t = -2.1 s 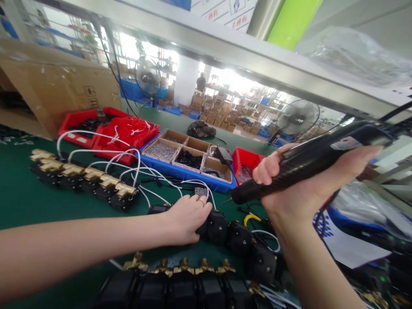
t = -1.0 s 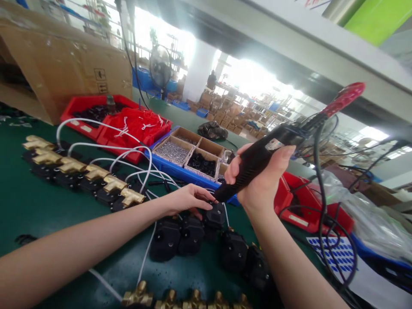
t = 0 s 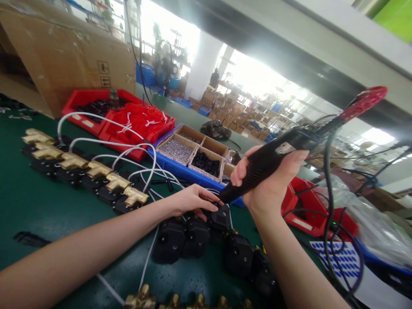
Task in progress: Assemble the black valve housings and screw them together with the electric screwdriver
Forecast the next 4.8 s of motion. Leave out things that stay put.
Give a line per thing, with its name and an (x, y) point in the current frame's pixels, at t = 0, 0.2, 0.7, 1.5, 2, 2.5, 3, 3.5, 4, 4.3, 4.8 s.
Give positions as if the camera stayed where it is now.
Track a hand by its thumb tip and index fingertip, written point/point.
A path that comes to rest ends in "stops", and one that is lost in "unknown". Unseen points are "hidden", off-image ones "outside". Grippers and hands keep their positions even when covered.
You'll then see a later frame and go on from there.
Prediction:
black electric screwdriver: (270, 160) (270, 161) (269, 162) hidden (310, 170) (269, 159) (262, 159) (259, 160) (261, 163) (262, 162) (271, 167)
black valve housing: (219, 220) (219, 221) (218, 221) (217, 250) stops
black valve housing: (195, 238) (195, 238) (195, 238) (195, 238) (203, 214) (204, 213) (201, 214) (203, 214) stops
left hand: (221, 212)/(224, 205) (221, 213)/(224, 205) (220, 216)/(225, 208) (194, 273)/(206, 231) (205, 231)/(214, 203) (207, 200)/(211, 198) (205, 204)/(204, 197) (205, 206)/(205, 199) (206, 207)/(204, 200) (207, 207)/(205, 200) (208, 209)/(207, 203)

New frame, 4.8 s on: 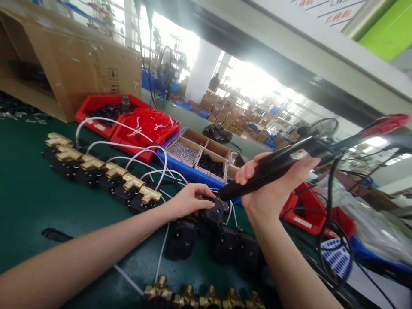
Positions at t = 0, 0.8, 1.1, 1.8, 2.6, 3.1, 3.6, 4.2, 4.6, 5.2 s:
black electric screwdriver: (278, 166) hidden hidden (223, 165) (225, 171) hidden hidden hidden hidden hidden
black valve housing: (213, 213) (208, 239) stops
black valve housing: (181, 239) (182, 242) (185, 230) (184, 228) (186, 231) (180, 241) (191, 241) stops
left hand: (216, 207)/(214, 201) (176, 255)/(194, 226) (186, 236)/(194, 211) (189, 215)/(189, 209) (192, 217)/(189, 213) (181, 238)/(190, 223) unknown

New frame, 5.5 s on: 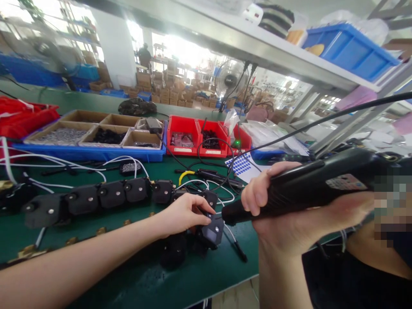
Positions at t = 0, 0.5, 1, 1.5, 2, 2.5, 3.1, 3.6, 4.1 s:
black electric screwdriver: (309, 189) (289, 183) (275, 177) (343, 229) hidden hidden (295, 210) (277, 216) (250, 194)
black valve housing: (211, 230) (210, 232) (209, 230) (201, 247) (204, 267) stops
black valve housing: (173, 251) (173, 251) (173, 251) (173, 251) (173, 251) (180, 226) (194, 222) (188, 231) (191, 228)
left hand: (214, 224)/(214, 216) (213, 225)/(214, 218) (212, 225)/(210, 218) (201, 244)/(206, 236) unknown
right hand: outside/(274, 178) (356, 182)/(255, 175) (322, 169)/(246, 175) unknown

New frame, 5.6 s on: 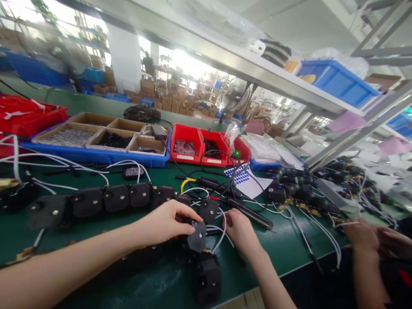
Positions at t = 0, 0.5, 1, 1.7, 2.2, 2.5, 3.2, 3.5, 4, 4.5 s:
black electric screwdriver: (248, 213) (248, 213) (248, 213) (248, 213) (255, 207) (341, 210) hidden hidden hidden hidden
black valve housing: (196, 237) (187, 244) (189, 245) (194, 238) stops
left hand: (197, 233)/(204, 225) (193, 236)/(196, 227) stops
right hand: (228, 219)/(226, 225) (198, 227)/(195, 233) (194, 227)/(196, 230) (241, 205)/(241, 208) (238, 206)/(241, 197) (259, 194)/(261, 181) (355, 216)/(265, 194) (357, 232)/(255, 197) (342, 223)/(251, 193) (362, 237)/(261, 202)

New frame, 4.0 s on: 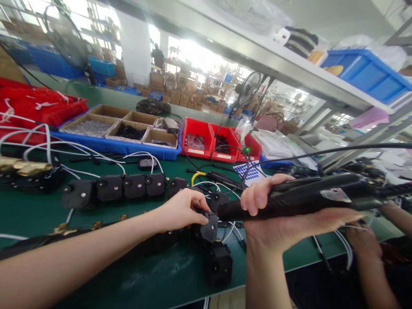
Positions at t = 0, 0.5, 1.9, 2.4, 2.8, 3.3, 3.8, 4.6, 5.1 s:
black electric screwdriver: hidden hidden hidden hidden (129, 136) (151, 148) (149, 155) (169, 176) hidden
black valve housing: (208, 227) (208, 228) (188, 251) stops
black valve housing: hidden hidden (169, 206) (172, 209) (171, 211) (173, 212) (174, 213) (171, 220) (164, 232)
left hand: (209, 224)/(208, 216) (208, 225)/(207, 216) (168, 224)/(179, 196) (173, 209)/(179, 195) (171, 207)/(176, 198) (173, 210)/(180, 202) (173, 210)/(180, 201) (167, 224)/(175, 209) (139, 264)/(157, 218)
right hand: (377, 215)/(272, 185) (398, 229)/(281, 195) (349, 219)/(248, 183) (264, 152)/(213, 154) (245, 142)/(201, 148) (226, 144)/(181, 154) (211, 153)/(173, 158) (288, 158)/(208, 163) unknown

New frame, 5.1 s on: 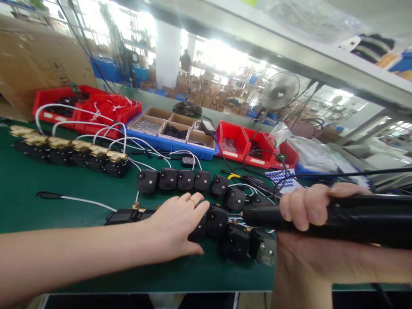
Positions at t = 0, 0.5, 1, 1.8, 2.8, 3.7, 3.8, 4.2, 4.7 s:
black electric screwdriver: (341, 218) (314, 168) (262, 148) (233, 143) (267, 159) (363, 218) (355, 215) (264, 167) (214, 135)
black valve housing: (198, 227) (199, 197) (199, 197) (200, 201) (198, 210) (198, 222) stops
black valve housing: (174, 227) (174, 227) (174, 227) (174, 227) (174, 227) (174, 227) (176, 225) (176, 198) (172, 199)
left hand: (198, 245)/(208, 209) (194, 211)/(207, 187) (200, 195)/(204, 187) (202, 196)/(201, 191) (204, 201)/(200, 197) unknown

